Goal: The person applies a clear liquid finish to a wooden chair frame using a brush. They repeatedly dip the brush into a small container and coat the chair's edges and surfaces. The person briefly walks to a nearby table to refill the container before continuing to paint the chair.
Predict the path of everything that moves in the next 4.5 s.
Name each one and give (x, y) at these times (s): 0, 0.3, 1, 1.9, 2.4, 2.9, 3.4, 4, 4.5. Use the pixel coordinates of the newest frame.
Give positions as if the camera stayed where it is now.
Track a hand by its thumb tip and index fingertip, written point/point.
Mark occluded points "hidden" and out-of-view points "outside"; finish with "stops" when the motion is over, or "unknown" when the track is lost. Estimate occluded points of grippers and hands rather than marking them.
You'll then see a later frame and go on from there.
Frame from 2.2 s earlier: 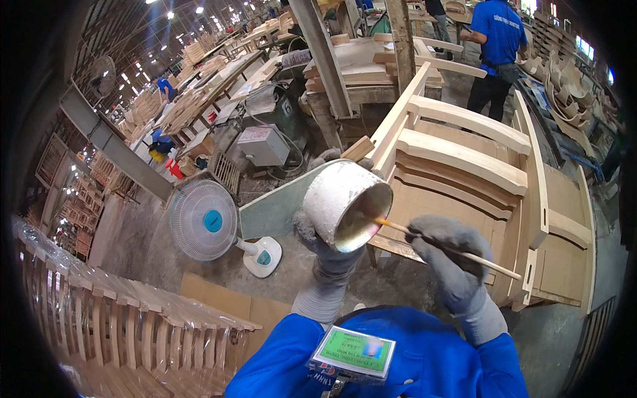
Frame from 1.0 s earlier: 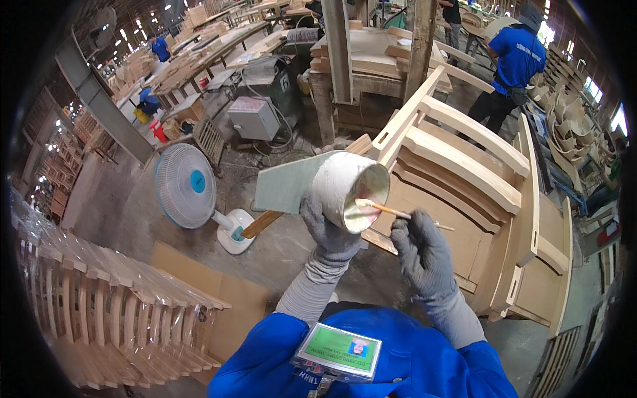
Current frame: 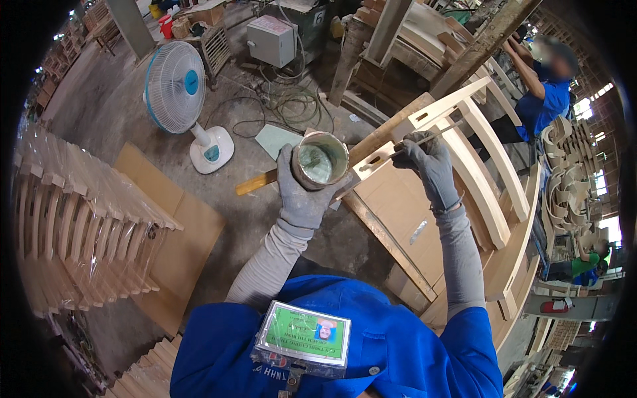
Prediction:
white glue cup with flat green base: (320, 161) (320, 162) (322, 162) (325, 162) (326, 164) (328, 162) (328, 167) (403, 251) (430, 229)
thin wooden-handled brush: (413, 145) (410, 146) (405, 142) (395, 142) (393, 143) (404, 139) (384, 152) (384, 160) (384, 169)
flat wooden stirring stick: (267, 179) (267, 180) (269, 178) (269, 178) (272, 177) (271, 174) (257, 165) (439, 271) (502, 291)
left hand: (287, 148)/(316, 136) (288, 151)/(313, 137) (287, 154)/(314, 140) (288, 154)/(315, 139) (291, 154)/(318, 142) (291, 151)/(320, 140) (283, 145)/(319, 136) (413, 198)/(438, 243) (430, 196)/(447, 211)
right hand: (408, 141)/(406, 142) (411, 140)/(408, 137) (405, 133)/(404, 133) (381, 151)/(384, 150) (375, 154)/(379, 150) (397, 139)/(398, 140) (392, 153)/(393, 150) (429, 245)/(443, 213) (502, 300)/(507, 289)

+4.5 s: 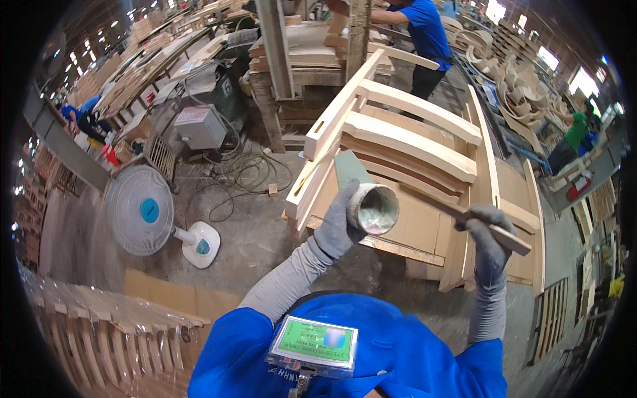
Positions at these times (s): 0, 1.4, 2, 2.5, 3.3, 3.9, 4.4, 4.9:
white glue cup with flat green base: (372, 208) (408, 125) (442, 111) (452, 117) (477, 123) (483, 134) (432, 125) (436, 146)
flat wooden stirring stick: (466, 217) (448, 261) (481, 216) (523, 216) (519, 229) (468, 213) (457, 205) (514, 217)
left hand: (354, 183)/(378, 185) (368, 72)/(437, 78) (445, 48)/(467, 59) (462, 103)/(481, 85) (503, 70)/(497, 72) (498, 139)/(489, 74) (435, 136)/(408, 119) (416, 116)/(440, 119)
right hand: (471, 225)/(470, 212) (434, 282)/(435, 249) (481, 260)/(490, 226) (516, 230)/(524, 203) (502, 238)/(525, 224) (483, 229)/(478, 220) (476, 229)/(473, 225) (524, 220)/(521, 212)

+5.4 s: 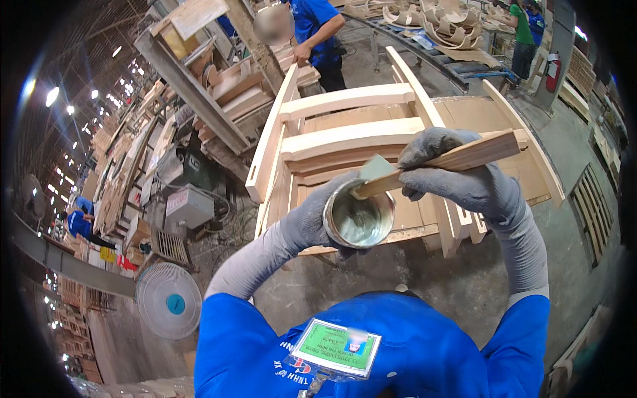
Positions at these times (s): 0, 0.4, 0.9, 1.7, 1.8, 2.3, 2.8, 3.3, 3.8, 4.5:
white glue cup with flat green base: (358, 213) (359, 252) (351, 213) (335, 206) stops
thin wooden-handled brush: hidden hidden (262, 219) (262, 219) (262, 219) (272, 200) (357, 240) (398, 241) (396, 247) (404, 170)
flat wooden stirring stick: (438, 164) (398, 185) (390, 168) (208, 258) (205, 270) (225, 276) (314, 231) (346, 233) (335, 246) (339, 254)
left hand: (368, 246)/(375, 184) (360, 241)/(376, 228) (337, 216)/(341, 219) (225, 262)/(243, 256) (222, 279)/(236, 272) (231, 298)/(240, 287) (308, 268)/(295, 240) (323, 265)/(337, 259) (308, 258)/(333, 259) (307, 266)/(332, 262)
right hand: (411, 178)/(408, 169) (391, 195)/(388, 185) (416, 151)/(396, 158) (292, 220)/(295, 212) (278, 200)/(283, 203) (280, 197)/(277, 199) (360, 250)/(363, 245) (399, 246)/(404, 241) (403, 259)/(407, 250) (418, 152)/(422, 161)

